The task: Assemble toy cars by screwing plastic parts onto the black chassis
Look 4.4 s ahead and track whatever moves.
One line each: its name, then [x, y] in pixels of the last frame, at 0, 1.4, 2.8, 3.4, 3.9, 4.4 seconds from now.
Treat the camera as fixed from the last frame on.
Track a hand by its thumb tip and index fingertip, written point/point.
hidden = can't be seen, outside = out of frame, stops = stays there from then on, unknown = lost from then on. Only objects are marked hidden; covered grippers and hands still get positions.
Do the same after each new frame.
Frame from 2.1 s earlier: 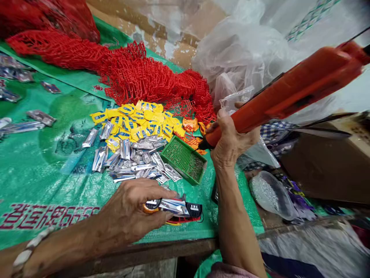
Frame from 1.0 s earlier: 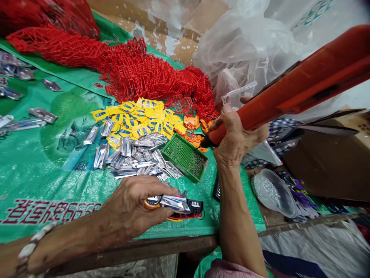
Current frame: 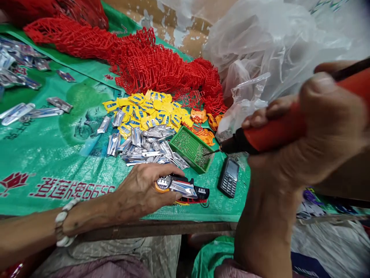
orange electric screwdriver: [324, 108] [317, 150] [306, 151] [333, 85] [353, 38] [353, 38]
left hand: [176, 191]/[184, 180] [182, 192]/[188, 172] [181, 193]/[184, 181] [181, 193]/[186, 175] [180, 188]/[184, 168] [182, 170]/[163, 125]

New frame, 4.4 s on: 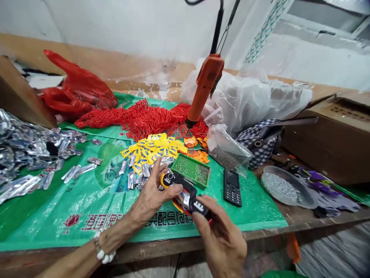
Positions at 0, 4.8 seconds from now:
left hand: [180, 183]/[164, 157] [122, 140]/[125, 142]
right hand: [196, 212]/[197, 199] [175, 224]/[179, 196]

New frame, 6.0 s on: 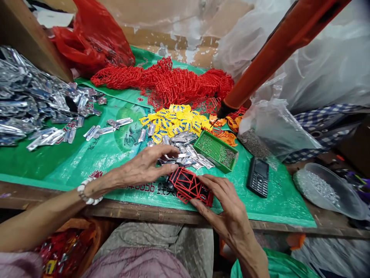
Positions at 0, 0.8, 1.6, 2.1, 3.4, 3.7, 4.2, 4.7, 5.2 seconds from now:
black toy car chassis: [188, 189] [188, 190] [188, 189] [188, 189] [179, 192] [178, 190] stops
red plastic roll cage: [188, 185] [188, 186] [190, 187] [190, 188] [182, 190] [181, 189] [183, 189] [182, 187] [178, 185]
yellow plastic roof panel: hidden hidden hidden hidden hidden hidden hidden [181, 134] [181, 187]
left hand: [177, 164]/[179, 157] [178, 174]/[181, 162] [180, 179]/[179, 168] [180, 179]/[180, 169] [170, 197]/[183, 178] [174, 199]/[184, 174] [179, 201]/[187, 173] [183, 198]/[187, 172] [179, 194]/[187, 162]
right hand: [194, 199]/[197, 178] [191, 198]/[192, 177] [195, 198]/[197, 181] [193, 201]/[196, 185] [195, 155]/[197, 161] [195, 148]/[196, 152] [177, 134]/[172, 130] [179, 133]/[175, 134] [181, 186]/[182, 190]

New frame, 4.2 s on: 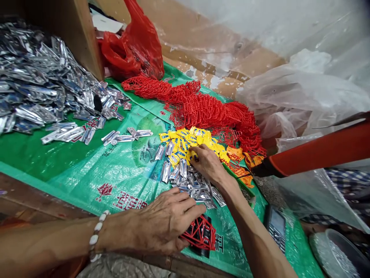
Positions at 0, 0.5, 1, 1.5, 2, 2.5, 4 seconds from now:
orange electric screwdriver: [327, 150] [327, 150] [327, 150] [327, 150] [327, 150] [327, 150] outside
black toy car chassis: [194, 232] [193, 231] [194, 229] [193, 227] [196, 231] [197, 228] [210, 230]
red plastic roll cage: [197, 231] [197, 229] [192, 225] [189, 223] [192, 226] [192, 224] [217, 232]
yellow plastic roof panel: hidden [198, 160] [203, 235] [200, 226] [204, 230] [201, 225] [211, 226]
left hand: [191, 246]/[204, 213] [196, 243]/[205, 211] [190, 235]/[206, 199] [189, 233]/[206, 198] [189, 231]/[207, 199] [191, 230]/[211, 204] [202, 230]/[218, 227]
right hand: [193, 158]/[187, 152] [196, 159]/[192, 158] [205, 236]/[202, 238] [196, 238]/[196, 228] [199, 242]/[209, 221] [195, 234]/[204, 209] [314, 167]/[326, 154]

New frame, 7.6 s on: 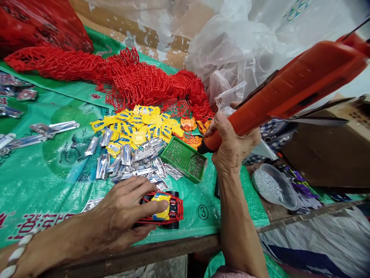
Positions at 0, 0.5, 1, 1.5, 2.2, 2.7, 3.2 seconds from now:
left hand: [149, 213]/[165, 207] [149, 214]/[166, 207] [152, 216]/[164, 206] [158, 216]/[165, 202] stops
right hand: [216, 112]/[230, 105] [215, 113]/[229, 107] [227, 107]/[241, 102] unknown

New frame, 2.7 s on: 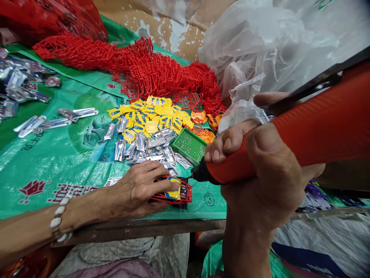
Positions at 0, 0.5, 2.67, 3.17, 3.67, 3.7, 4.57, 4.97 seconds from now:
orange electric screwdriver: [315, 130] [321, 133] [322, 81] [308, 82] [297, 84] stops
right hand: [234, 126]/[260, 105] [240, 129]/[266, 101] [238, 100]/[254, 95] unknown

